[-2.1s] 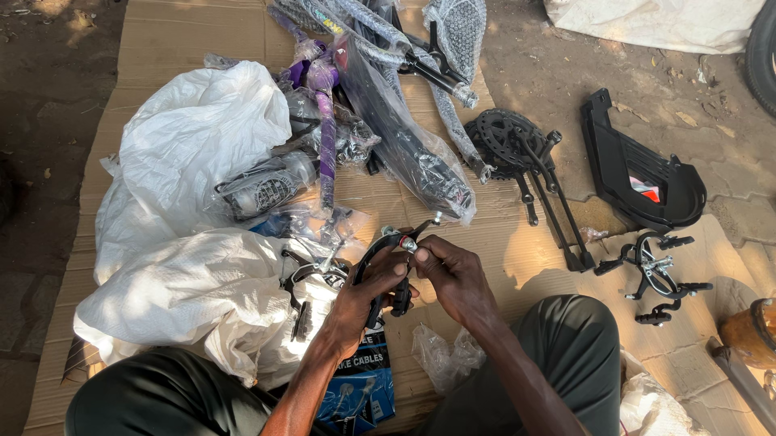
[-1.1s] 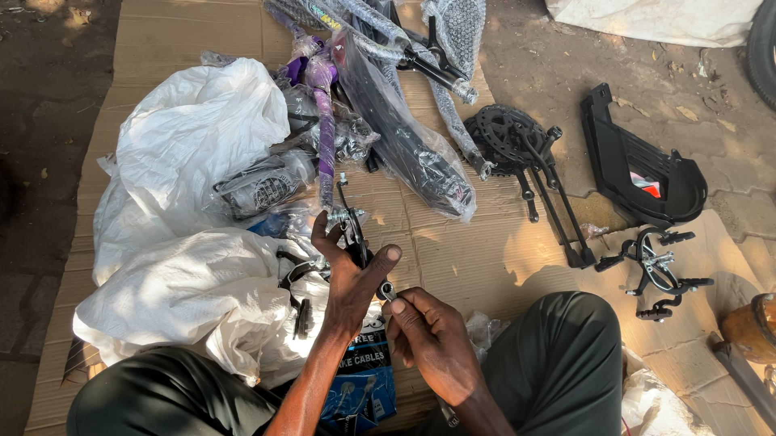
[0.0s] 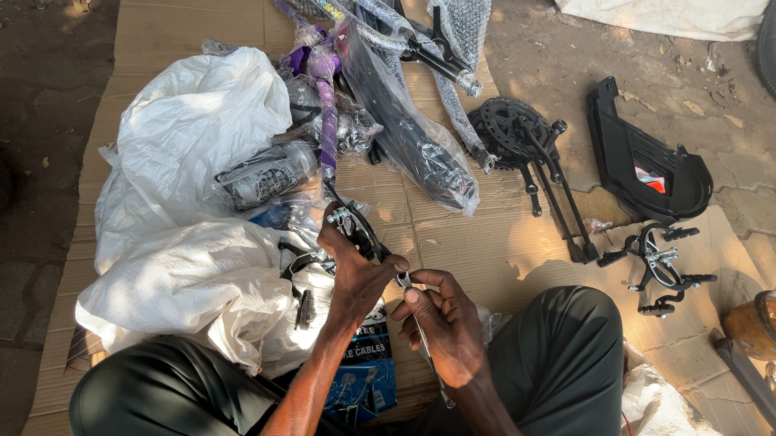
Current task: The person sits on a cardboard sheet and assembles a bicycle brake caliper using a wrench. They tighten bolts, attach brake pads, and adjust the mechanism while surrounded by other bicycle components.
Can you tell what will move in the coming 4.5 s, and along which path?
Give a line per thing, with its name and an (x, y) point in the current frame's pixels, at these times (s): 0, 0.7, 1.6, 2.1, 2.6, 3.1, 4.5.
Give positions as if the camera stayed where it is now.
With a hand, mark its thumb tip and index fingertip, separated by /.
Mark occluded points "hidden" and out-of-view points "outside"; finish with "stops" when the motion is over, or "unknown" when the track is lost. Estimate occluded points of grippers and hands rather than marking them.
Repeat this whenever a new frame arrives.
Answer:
black brake caliper: (360, 233) (365, 233) (361, 229) (375, 235) (390, 258) (377, 239) (369, 231)
silver ring wrench: (426, 343) (429, 342) (405, 342) (410, 322) (415, 303) (446, 321) (433, 340)
left hand: (408, 261)/(341, 209) (412, 258)/(348, 218) (401, 250)/(331, 201) (399, 248)/(353, 205) (395, 244)/(377, 229) (394, 239)/(364, 209) (402, 239)/(345, 204)
right hand: (412, 293)/(409, 279) (411, 286)/(399, 293) (408, 283)/(399, 293) (401, 295)/(393, 268) (377, 315)/(387, 267) (408, 281)/(402, 269) (411, 289)/(408, 299)

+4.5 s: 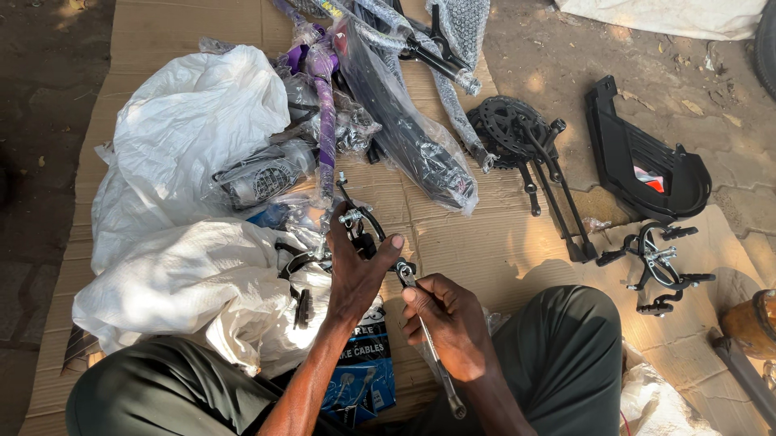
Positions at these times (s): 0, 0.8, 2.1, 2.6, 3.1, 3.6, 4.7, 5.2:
black brake caliper: (367, 233) (378, 245) (380, 264) (392, 239) (401, 273) (388, 261) (384, 248) (380, 245)
silver ring wrench: (432, 342) (445, 288) (428, 324) (407, 323) (439, 272) (428, 272) (403, 261) (393, 262)
left hand: (401, 241)/(343, 206) (383, 234)/(371, 215) (379, 232)/(379, 232) (374, 235)/(393, 251) (397, 245)/(408, 270) (379, 235)/(393, 257) (370, 237)/(400, 247) (362, 229)/(399, 224)
right hand: (409, 291)/(406, 301) (404, 301)/(405, 264) (392, 296)/(386, 286) (393, 264)/(382, 256) (409, 256)/(412, 259) (397, 260)/(396, 256) (401, 258)/(406, 242) (388, 258)/(398, 242)

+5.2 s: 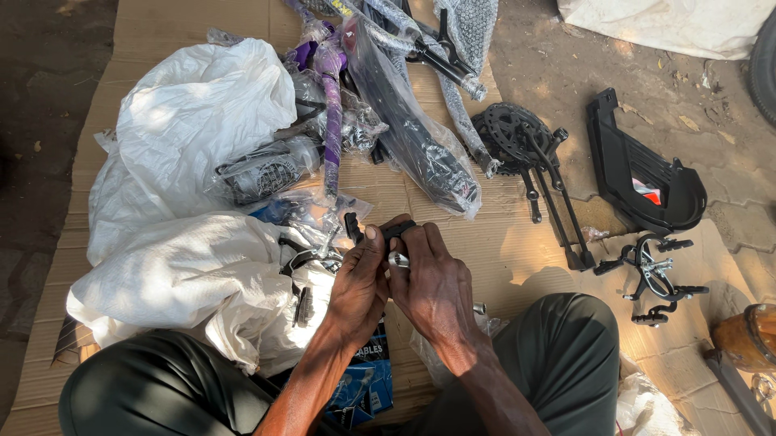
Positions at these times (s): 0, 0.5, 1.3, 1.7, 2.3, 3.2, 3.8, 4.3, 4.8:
black brake caliper: (388, 245) (388, 247) (392, 252) (393, 252) (391, 256) (389, 257) (389, 288) (402, 266) (397, 269)
silver ring wrench: (400, 263) (429, 255) (470, 236) (472, 208) (473, 209) (476, 271) (448, 328) (430, 315) (428, 323)
left hand: (371, 228)/(406, 225) (358, 223)/(404, 221) (373, 229)/(406, 224) (374, 230)/(407, 224) (372, 229)/(406, 225) (328, 217)/(372, 213) (318, 210)/(361, 230) (399, 244)/(404, 278) (378, 239)/(403, 280)
right hand: (395, 258)/(406, 242) (429, 244)/(422, 248) (432, 258)/(421, 252) (418, 249)/(423, 235) (416, 255)/(422, 237) (472, 225)/(453, 249) (432, 287)/(417, 287) (415, 286)/(403, 278) (415, 295)/(408, 304)

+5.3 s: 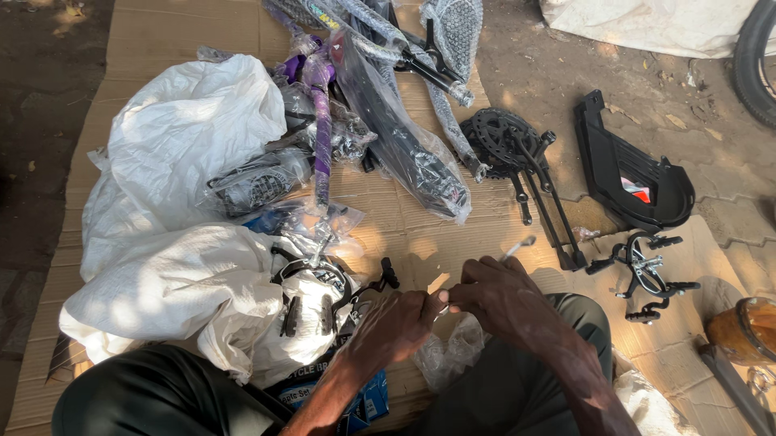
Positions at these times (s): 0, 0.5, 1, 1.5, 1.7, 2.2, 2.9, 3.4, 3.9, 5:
black brake caliper: (383, 291) (405, 291) (407, 291) (408, 291) (406, 293) (409, 288) (406, 286) (406, 283) (404, 270) (387, 265)
silver ring wrench: (487, 274) (452, 281) (457, 297) (458, 289) (450, 295) (463, 286) (457, 299) (457, 292) (453, 280) (425, 279)
left hand: (439, 293)/(416, 333) (408, 260)/(427, 278) (414, 266)/(428, 272) (412, 263)/(423, 262) (415, 271)/(425, 257) (413, 271)/(416, 252) (410, 264)/(410, 248) (409, 264)/(413, 251) (402, 264)/(409, 239) (387, 248)/(410, 238)
right hand: (454, 304)/(454, 300) (433, 276)/(437, 286) (428, 283)/(433, 273) (427, 276)/(431, 268) (425, 276)/(428, 261) (435, 263)/(437, 248) (425, 279)/(432, 269) (424, 276)/(424, 265) (422, 262)/(427, 252) (409, 262)/(419, 259)

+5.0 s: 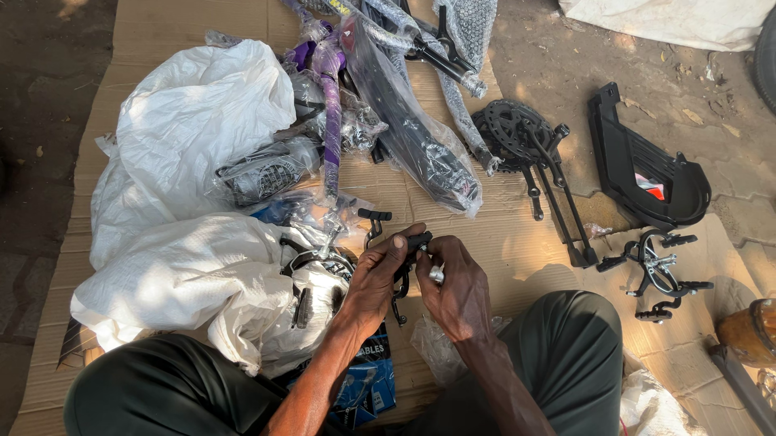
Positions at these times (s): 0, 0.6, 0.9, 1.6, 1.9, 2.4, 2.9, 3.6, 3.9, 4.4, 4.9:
black brake caliper: (400, 260) (388, 259) (394, 264) (398, 266) (398, 264) (397, 264) (406, 281) (402, 294) (373, 257) (373, 270) (390, 264)
silver ring wrench: (438, 276) (457, 267) (479, 239) (433, 273) (484, 219) (476, 249) (456, 303) (447, 302) (438, 293) (421, 294) (426, 336)
left hand: (400, 244)/(423, 234) (367, 223)/(401, 219) (382, 231)/(412, 226) (382, 234)/(411, 229) (387, 233)/(415, 230) (388, 232)/(418, 231) (338, 215)/(390, 215) (367, 259)/(410, 223) (329, 220)/(354, 198) (360, 221)/(362, 205) (411, 252)/(373, 215)
right hand: (422, 258)/(432, 256) (442, 252)/(433, 248) (436, 256)/(435, 250) (424, 263)/(427, 271) (432, 248)/(437, 239) (426, 253)/(433, 251) (452, 252)/(430, 258) (436, 251)/(421, 268) (453, 249)/(431, 243) (415, 298)/(408, 288) (402, 290)/(405, 310)

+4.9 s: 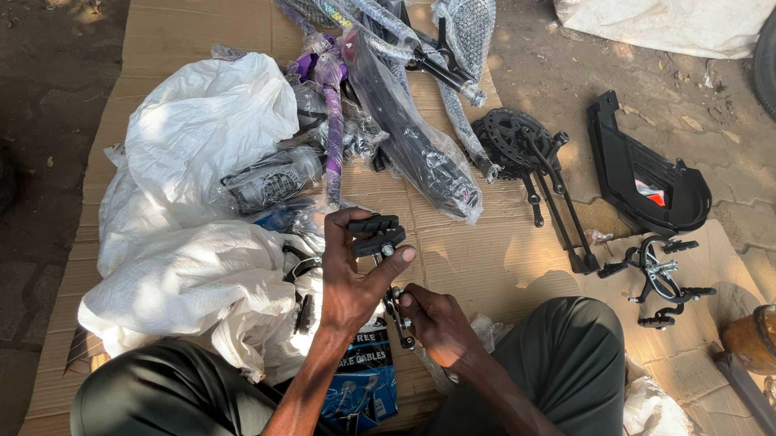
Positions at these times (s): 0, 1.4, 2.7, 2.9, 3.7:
black brake caliper: (386, 266) (685, 271) (655, 277) stops
silver ring wrench: (424, 339) (437, 303) hidden hidden (413, 273)
black and silver brake caliper: (304, 276) (304, 276) (391, 261) (423, 286) (328, 246)
left hand: (409, 255)/(370, 219) (322, 229)/(321, 222) (397, 278)/(395, 257) (410, 264)/(407, 248) (304, 199)/(346, 201)
right hand: (400, 294)/(404, 314) (696, 277)/(690, 273) (410, 259)/(404, 258) (417, 268)/(411, 255) (417, 281)/(416, 279)

